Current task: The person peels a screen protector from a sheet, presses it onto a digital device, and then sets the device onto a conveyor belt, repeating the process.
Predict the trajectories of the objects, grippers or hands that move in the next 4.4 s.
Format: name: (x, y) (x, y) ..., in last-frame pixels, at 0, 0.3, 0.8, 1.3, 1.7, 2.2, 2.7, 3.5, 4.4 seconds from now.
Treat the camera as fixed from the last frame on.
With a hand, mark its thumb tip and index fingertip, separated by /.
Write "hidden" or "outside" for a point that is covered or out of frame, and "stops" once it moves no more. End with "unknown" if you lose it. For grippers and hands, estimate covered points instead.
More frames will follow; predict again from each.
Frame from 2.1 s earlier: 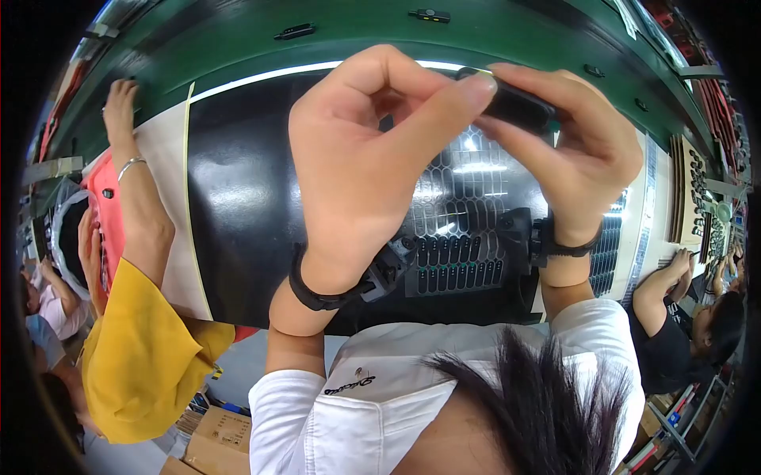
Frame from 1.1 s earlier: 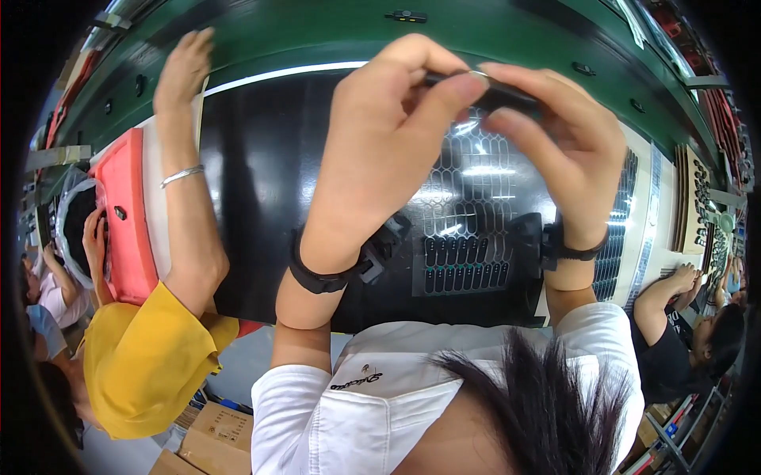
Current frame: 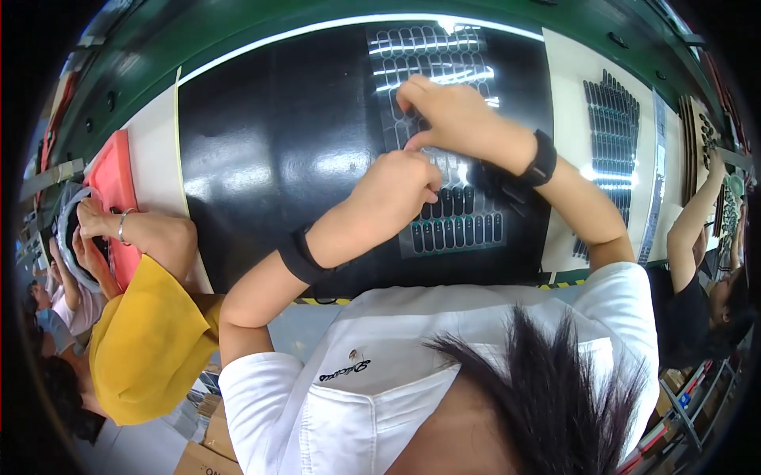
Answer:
black digital device: (546, 2) (546, 2) outside outside outside outside outside outside outside
black digital device: (617, 39) (617, 39) (617, 39) (617, 39) (617, 39) (617, 39) (617, 39) hidden (411, 3)
black oval screen protector: hidden hidden (479, 45) outside outside (447, 6) (442, 11) hidden hidden
black oval screen protector: hidden hidden (515, 20) hidden hidden hidden hidden outside outside
left hand: (428, 194)/(429, 190) (457, 242)/(464, 238) (462, 13)/outside outside outside (390, 5)/outside (379, 3)/outside outside (294, 8)/outside
right hand: (410, 145)/(409, 108) (418, 132)/(413, 96) outside outside (424, 41)/outside (440, 43)/outside (435, 33)/outside outside (408, 19)/outside

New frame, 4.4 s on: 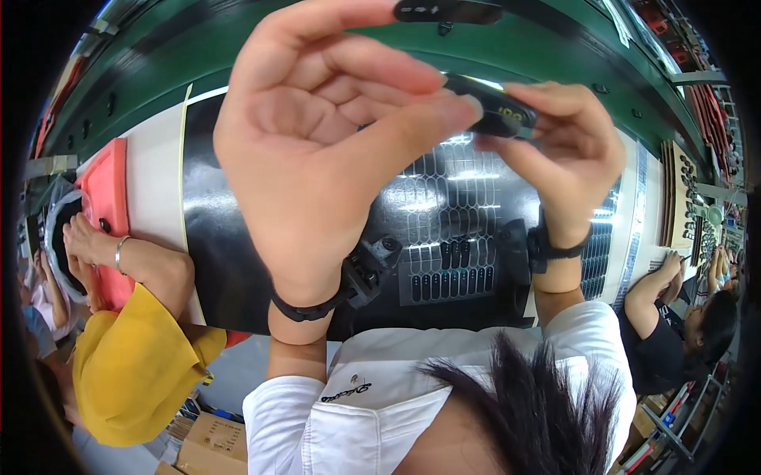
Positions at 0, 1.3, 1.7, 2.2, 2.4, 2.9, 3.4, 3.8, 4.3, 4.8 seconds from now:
black digital device: (490, 109) (503, 148) (487, 139) (482, 120) (476, 74) (352, 19) stops
black digital device: (599, 88) (599, 88) (599, 88) (599, 88) (599, 88) (535, 53) (486, 35) (505, 107) (511, 115) (511, 121)
black oval screen protector: (495, 119) (508, 153) (500, 145) (483, 123) hidden hidden hidden hidden hidden hidden
black oval screen protector: (447, 11) (489, 48) (487, 53) (485, 57) (396, 15) (456, 68) (489, 117) (508, 114) (520, 123) (520, 131)
left hand: (427, 115)/(365, 6) (473, 138)/(439, 33) (467, 146)/(459, 55) (448, 112)/(442, 55) (401, 55)/(396, 26) (449, 79)/(434, 65) (447, 103)/(430, 107) (448, 78)/(436, 109) (462, 91)/(444, 122) (475, 90)/(451, 127)
right hand: (496, 136)/(516, 86) (507, 166)/(526, 124) (499, 166)/(511, 122) (505, 134)/(498, 105) (500, 76)/(485, 64) (548, 45)/(545, 34) (486, 52)/(492, 32) (505, 144)/(526, 94) (521, 152)/(547, 111) (520, 158)/(552, 120)

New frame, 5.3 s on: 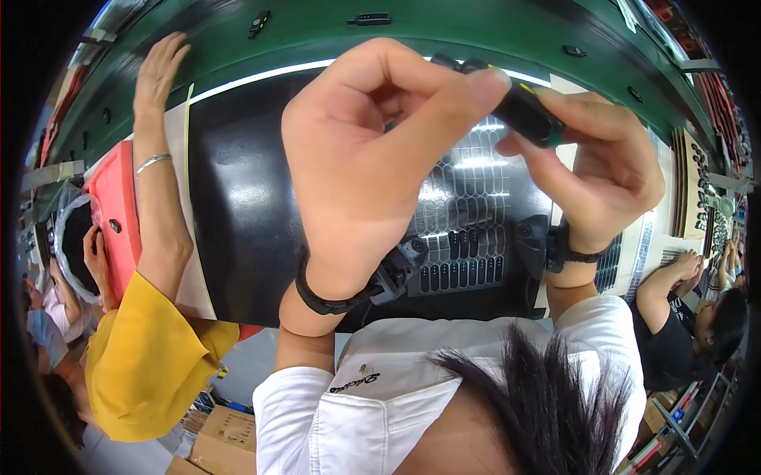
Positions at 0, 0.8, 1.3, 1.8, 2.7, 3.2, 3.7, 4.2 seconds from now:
black digital device: (509, 102) (478, 82) (473, 55) outside stops
black digital device: (574, 51) (574, 51) (574, 51) (530, 89) (491, 124) (559, 103) (552, 130) (546, 139)
black oval screen protector: hidden hidden hidden hidden hidden (546, 133) (533, 142) (539, 147)
black oval screen protector: hidden hidden hidden hidden hidden (507, 62) (482, 57) (498, 70)
left hand: (482, 83)/(458, 114) (474, 80)/(469, 74) (463, 58)/(455, 61) (504, 186)/(492, 172) (547, 299)/(553, 288) (493, 121)/outside (489, 115)/outside (506, 147)/(443, 13)

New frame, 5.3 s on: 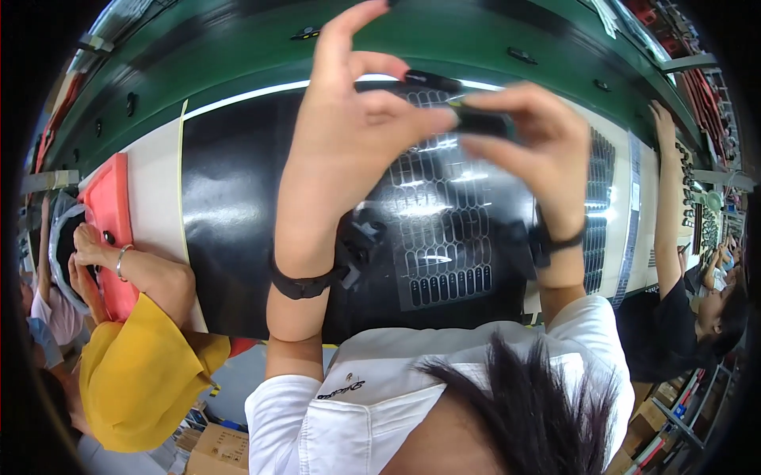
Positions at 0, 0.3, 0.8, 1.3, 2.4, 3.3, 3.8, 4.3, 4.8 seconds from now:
black digital device: (478, 121) (439, 23) stops
black digital device: (521, 55) (505, 38) (490, 23) (467, 102) (453, 119) (342, 27) stops
black digital device: (602, 85) (602, 85) (602, 85) (602, 85) (602, 85) (602, 85) (519, 22) (427, 97) (436, 100)
black oval screen protector: (433, 81) (399, 57) (444, 89) (470, 107) (459, 123) hidden hidden hidden hidden
black oval screen protector: hidden outside hidden hidden hidden (405, 24) (436, 93) (458, 103) (477, 110)
left hand: (455, 121)/(388, 16) (391, 61)/outside (393, 74)/outside (418, 94)/outside (428, 149)/(404, 23) (403, 52)/(385, 30) (399, 90)/(390, 81) (394, 91)/(380, 113) (415, 102)/(392, 126)
right hand: (478, 142)/(478, 101) (482, 44)/(479, 26) (490, 37)/(491, 17) (464, 130)/(478, 80) (464, 137)/(470, 93) (497, 32)/(495, 13) (517, 34)/(519, 24) (462, 128)/(478, 69) (468, 142)/(497, 87)

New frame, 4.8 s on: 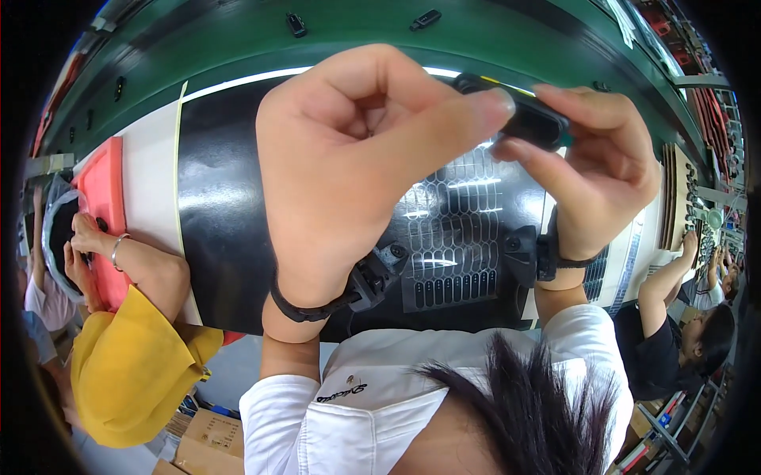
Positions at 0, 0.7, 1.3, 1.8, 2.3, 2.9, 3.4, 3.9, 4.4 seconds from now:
black digital device: (517, 113) (496, 119) (454, 89) (429, 23) stops
clear sheet of screen protectors: (452, 202) (452, 202) (452, 202) (452, 202) (452, 202) (454, 224) (457, 234) (444, 223) (439, 230)
left hand: (464, 105)/(440, 131) (441, 112)/(420, 129) (434, 81)/(431, 82) (416, 246)/(412, 193) (405, 328)/(406, 279) (415, 328)/(413, 286) (415, 324)/(410, 318) (410, 295)/(399, 299) (408, 299)/(396, 298)
right hand: (506, 153)/(544, 98) (511, 156)/(539, 107) (474, 81)/(460, 66) (554, 140)/(549, 110) (518, 276)/(497, 256) (497, 305)/(481, 295) (475, 318)/(468, 314) (472, 290)/(472, 279) (462, 303)/(480, 270)

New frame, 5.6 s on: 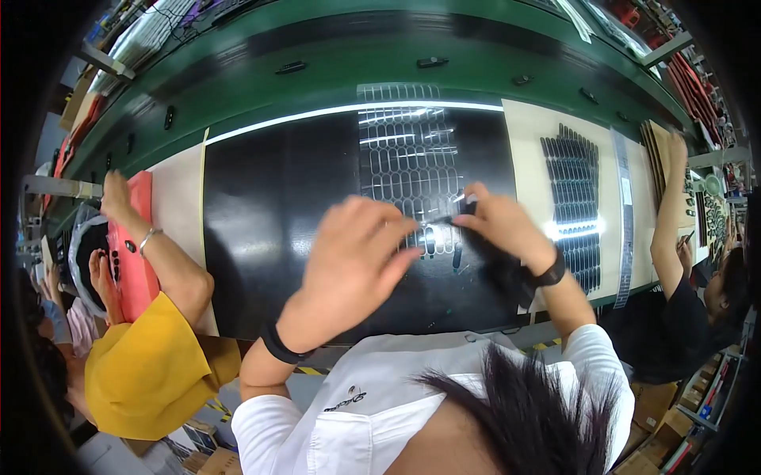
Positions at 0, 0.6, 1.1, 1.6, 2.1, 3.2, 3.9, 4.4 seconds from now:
black digital device: (432, 62) (396, 49) (308, 105) (308, 117) (311, 123) hidden hidden (386, 46)
black digital device: (521, 80) (521, 80) (521, 80) (521, 80) (521, 80) hidden (435, 148) (430, 144)
black oval screen protector: (438, 221) (359, 123) (378, 124) (384, 131) (381, 136) hidden hidden hidden
left hand: (405, 252)/(410, 231) (329, 124)/(320, 124) (346, 127)/(340, 130) (356, 130)/(347, 134) (353, 132)/(340, 143) (422, 161)/(431, 148) (464, 245)/(473, 236) (476, 241)/(480, 231)
right hand: (467, 212)/(473, 189) (395, 56)/(400, 44) (386, 138)/(385, 104) (390, 148)/(386, 115) (387, 148)/(381, 116) (440, 76)/(443, 68) (436, 149)/(426, 147) (431, 150)/(422, 142)

